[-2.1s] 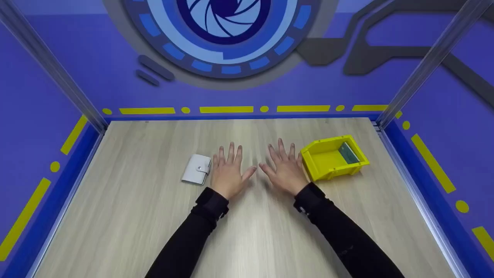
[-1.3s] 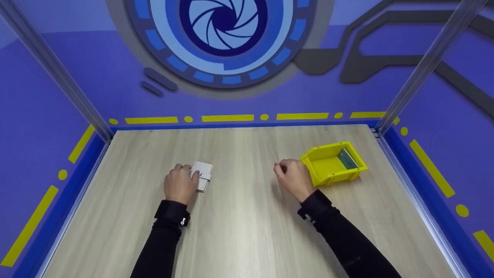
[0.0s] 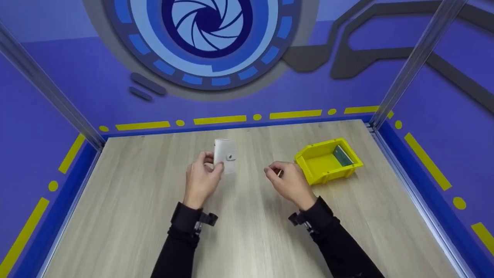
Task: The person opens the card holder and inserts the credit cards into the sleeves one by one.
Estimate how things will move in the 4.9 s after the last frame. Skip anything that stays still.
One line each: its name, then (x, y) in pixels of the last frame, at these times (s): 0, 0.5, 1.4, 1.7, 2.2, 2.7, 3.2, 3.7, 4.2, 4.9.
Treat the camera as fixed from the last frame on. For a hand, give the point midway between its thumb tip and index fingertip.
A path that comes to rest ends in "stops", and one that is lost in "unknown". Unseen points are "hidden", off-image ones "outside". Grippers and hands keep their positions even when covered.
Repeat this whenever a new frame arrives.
white card holder: (225, 156) (254, 162) (258, 161) (261, 161) (263, 166) (264, 168) (266, 171) (266, 172) stops
left hand: (223, 164) (253, 174) (258, 172) (258, 171) (256, 169) (257, 169) (260, 172) (261, 173) (263, 174) (262, 170)
right hand: (268, 174) (263, 170) (275, 163) (278, 158) (276, 164) (274, 170) (274, 171) (274, 172) (274, 173) (279, 171)

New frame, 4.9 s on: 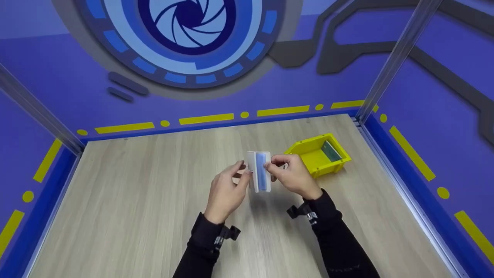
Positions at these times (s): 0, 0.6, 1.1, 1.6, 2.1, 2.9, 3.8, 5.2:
white card holder: (259, 171) (256, 172) (248, 174) (248, 188) (248, 192) (249, 192) (250, 192) (252, 195)
left hand: (251, 169) (251, 175) (231, 176) (230, 190) (227, 195) (233, 192) (235, 193) (231, 190)
right hand: (268, 170) (266, 173) (271, 171) (271, 183) (270, 188) (263, 182) (263, 180) (252, 180)

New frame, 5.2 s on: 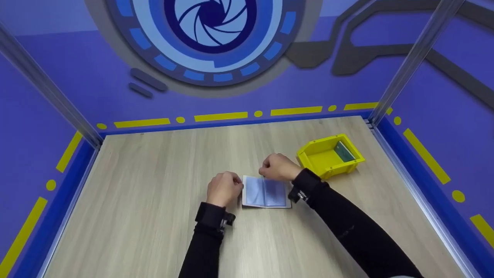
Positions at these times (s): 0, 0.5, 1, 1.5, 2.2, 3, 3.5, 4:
teal credit card: (344, 151) (344, 151) (344, 151) (344, 151) (344, 151) (345, 151) (346, 137) (347, 142)
left hand: (244, 186) (242, 186) (244, 193) stops
right hand: (266, 178) (256, 181) (256, 188) (258, 185) (349, 150) (356, 155) (356, 145) (356, 148)

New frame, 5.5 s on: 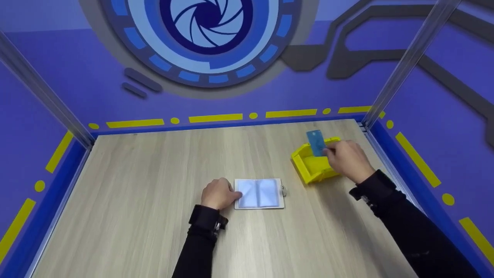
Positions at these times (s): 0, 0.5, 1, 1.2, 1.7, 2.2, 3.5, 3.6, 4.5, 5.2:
teal credit card: (316, 143) (273, 175) (264, 192) (263, 193) (262, 193) (258, 192) (252, 191) (251, 192) stops
right hand: (326, 155) (285, 184) (275, 197) (276, 200) (276, 201) (273, 200) (265, 199) (264, 200) (272, 184) (273, 184)

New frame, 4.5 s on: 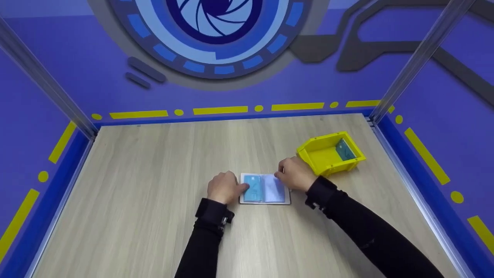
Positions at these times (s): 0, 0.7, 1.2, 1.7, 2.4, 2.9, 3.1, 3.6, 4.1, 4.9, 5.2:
right hand: (278, 178) (279, 178) (275, 173) (274, 174) (259, 175) (254, 180) (254, 181) (268, 183) (324, 145) (355, 155) (357, 153)

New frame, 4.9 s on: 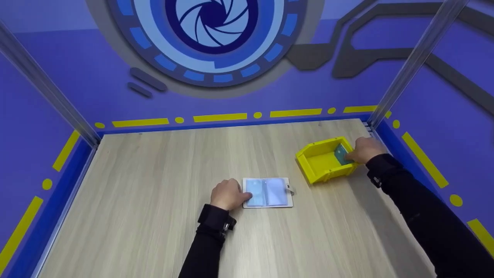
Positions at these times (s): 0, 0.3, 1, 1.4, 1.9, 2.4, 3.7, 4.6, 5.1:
teal credit card: (342, 154) (344, 154) (336, 140) (294, 167) (275, 188) (272, 188) (262, 190) (261, 188) (258, 191)
right hand: (353, 159) (355, 157) (347, 148) (304, 168) (283, 185) (280, 185) (272, 191) (272, 188) (270, 193)

